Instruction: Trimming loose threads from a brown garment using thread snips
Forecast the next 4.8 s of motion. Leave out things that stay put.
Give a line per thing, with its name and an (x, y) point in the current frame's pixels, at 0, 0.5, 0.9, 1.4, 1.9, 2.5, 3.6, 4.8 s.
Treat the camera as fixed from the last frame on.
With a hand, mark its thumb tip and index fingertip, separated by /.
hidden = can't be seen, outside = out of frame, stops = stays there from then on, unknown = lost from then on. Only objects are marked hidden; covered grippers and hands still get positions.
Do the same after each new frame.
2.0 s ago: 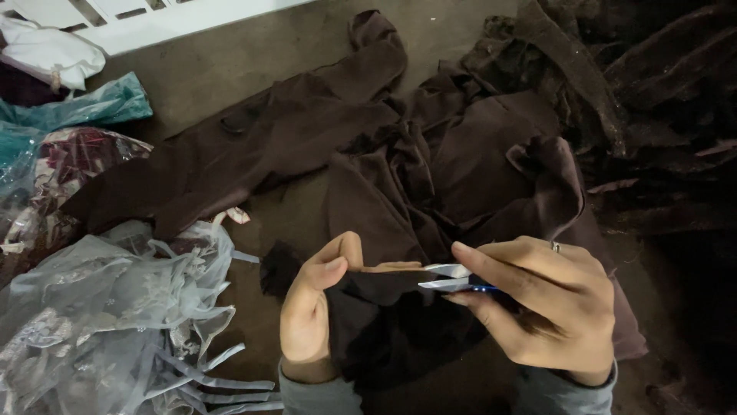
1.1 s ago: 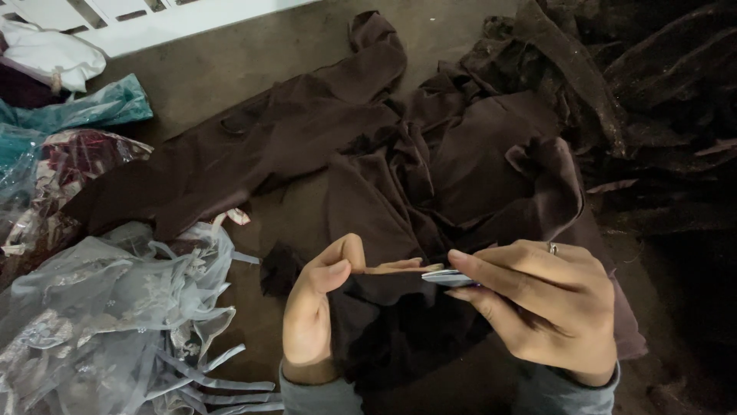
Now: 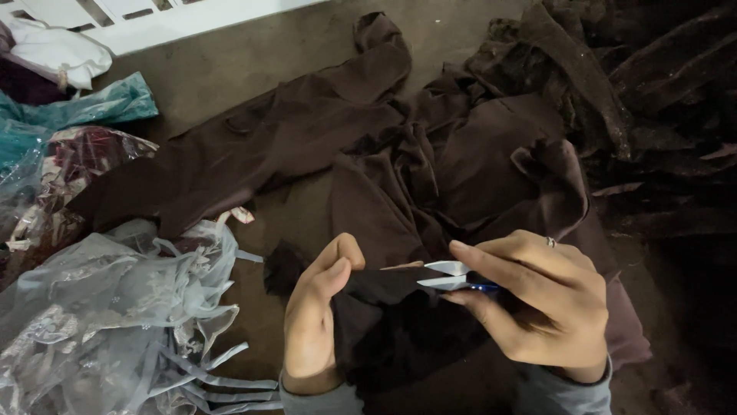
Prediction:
blue-handled thread snips: (463, 279) (463, 279) (465, 281) (465, 279) (458, 278) (452, 277) (501, 271) (498, 254)
left hand: (348, 261)/(340, 286) (351, 261)/(355, 286) (351, 262)/(346, 287) (362, 270)/(362, 295) (375, 283)/(379, 297) (377, 290)/(381, 304) (367, 288)/(356, 299) (386, 282)/(356, 296)
right hand: (445, 288)/(459, 252) (457, 284)/(464, 262) (458, 288)/(464, 263) (453, 290)/(462, 259) (448, 287)/(458, 260) (454, 287)/(456, 269) (451, 283)/(450, 257) (472, 271)/(489, 232)

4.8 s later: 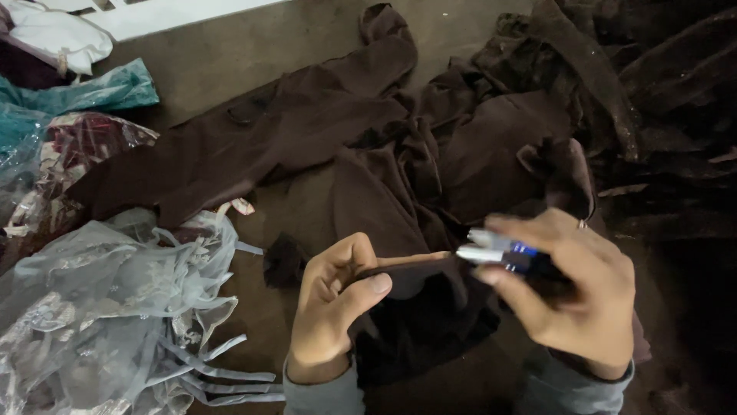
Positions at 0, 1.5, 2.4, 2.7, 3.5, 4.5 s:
blue-handled thread snips: (504, 251) (480, 276) (457, 259) (486, 247) (449, 261) (458, 262)
left hand: (390, 278)/(360, 291) (390, 274)/(361, 295) (398, 272)/(373, 295) (392, 261)/(372, 282) (387, 255)/(362, 265) (381, 255)/(371, 253)
right hand: (477, 268)/(496, 229) (459, 287)/(475, 256) (462, 270)/(467, 260) (475, 258)/(492, 238) (441, 273)/(453, 250) (445, 274)/(455, 246)

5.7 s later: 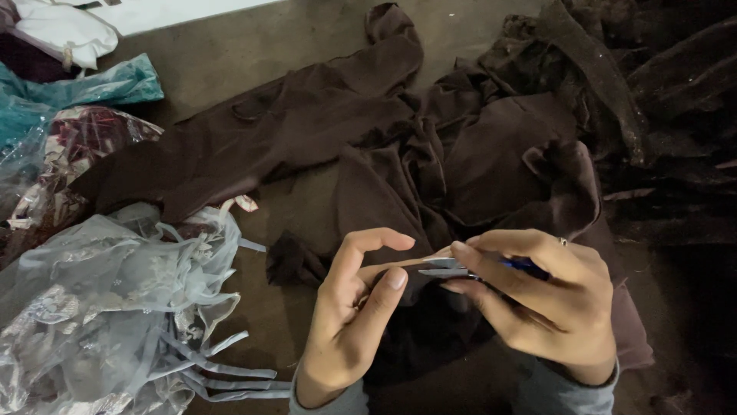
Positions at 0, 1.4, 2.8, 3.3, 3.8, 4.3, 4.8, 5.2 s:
blue-handled thread snips: (463, 269) (453, 273) (509, 252) (579, 231) (523, 230) (486, 279) (479, 274) (471, 270)
left hand: (403, 273)/(407, 249) (404, 275)/(404, 246) (399, 273)/(398, 244) (403, 277)/(397, 276) (396, 278)/(387, 284) (378, 259)/(379, 265) (379, 265)/(378, 275) (377, 266)/(375, 275)
right hand: (456, 276)/(458, 254) (451, 280)/(452, 260) (469, 272)/(486, 220) (514, 234)/(535, 236) (493, 243)/(491, 196) (458, 291)/(486, 260) (454, 280)/(484, 284) (459, 276)/(483, 284)

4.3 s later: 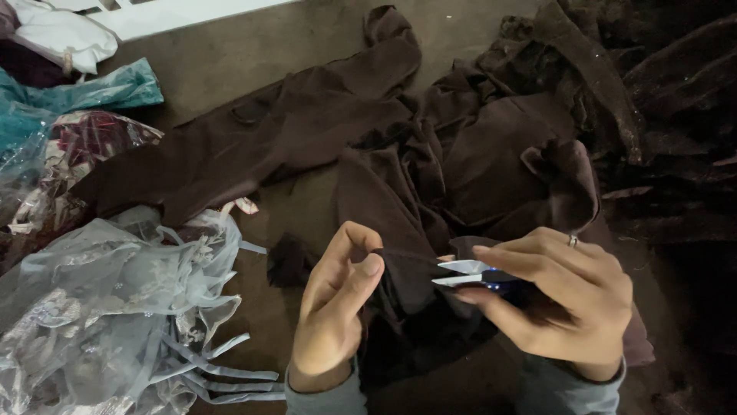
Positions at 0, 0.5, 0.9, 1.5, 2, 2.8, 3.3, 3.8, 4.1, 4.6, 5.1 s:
blue-handled thread snips: (484, 274) (476, 270) (468, 266) (476, 266) (471, 262) (476, 260) (510, 259) (472, 269) (466, 257) (459, 266) (457, 264)
left hand: (377, 256)/(378, 263) (377, 262)/(377, 273) (376, 263)/(374, 272) (377, 263)/(375, 271) (373, 259)/(373, 267) (376, 260)/(371, 270) (367, 257)/(370, 261) (389, 262)/(386, 264) (389, 265)/(386, 261) (387, 265)/(381, 272) (394, 266)/(390, 272)
right hand: (456, 287)/(484, 256) (452, 277)/(482, 279) (457, 272)/(480, 279) (459, 274)/(486, 269) (456, 269)/(477, 280) (462, 267)/(484, 273) (480, 269)/(503, 238) (447, 275)/(475, 251) (439, 265)/(473, 245) (441, 274)/(468, 259) (439, 271)/(466, 283)

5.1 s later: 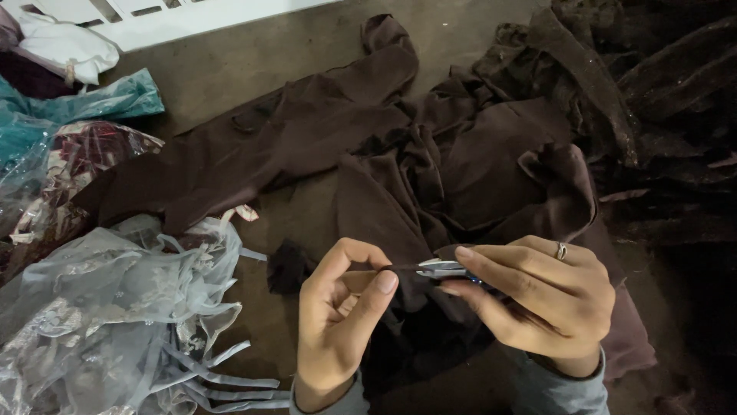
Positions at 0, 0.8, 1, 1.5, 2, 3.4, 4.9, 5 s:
blue-handled thread snips: (456, 271) (455, 271) (451, 269) (454, 267) (528, 223) (459, 288) (456, 295) (455, 296)
left hand: (393, 273)/(389, 279) (391, 272)/(386, 279) (392, 273)/(386, 278) (393, 270)/(387, 276) (374, 266)/(371, 271) (399, 287)/(397, 282) (391, 291)/(389, 284) (389, 292)/(388, 285)
right hand: (438, 277)/(465, 289) (438, 276)/(464, 279) (441, 274)/(465, 283) (449, 271)/(470, 283) (518, 224)/(534, 210) (453, 297)/(476, 272) (446, 300)/(472, 278) (445, 297)/(470, 281)

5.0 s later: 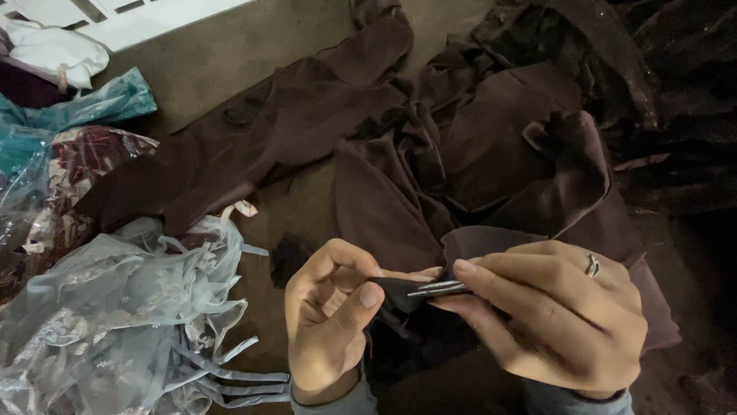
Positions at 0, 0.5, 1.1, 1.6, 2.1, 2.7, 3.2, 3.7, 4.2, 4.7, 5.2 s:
blue-handled thread snips: (447, 288) (445, 293) (456, 292) (459, 295) (454, 295) (454, 295) (456, 294) (461, 282) (461, 288) stops
right hand: (437, 290)/(462, 272) (436, 297)/(461, 278) (434, 309)/(465, 262) (437, 303)/(466, 268) (447, 291)/(468, 291) (450, 289)/(472, 296) (450, 292)/(470, 285) (464, 286)/(478, 284) (454, 294)/(474, 272) (451, 300)/(479, 279) (459, 295)/(478, 278)

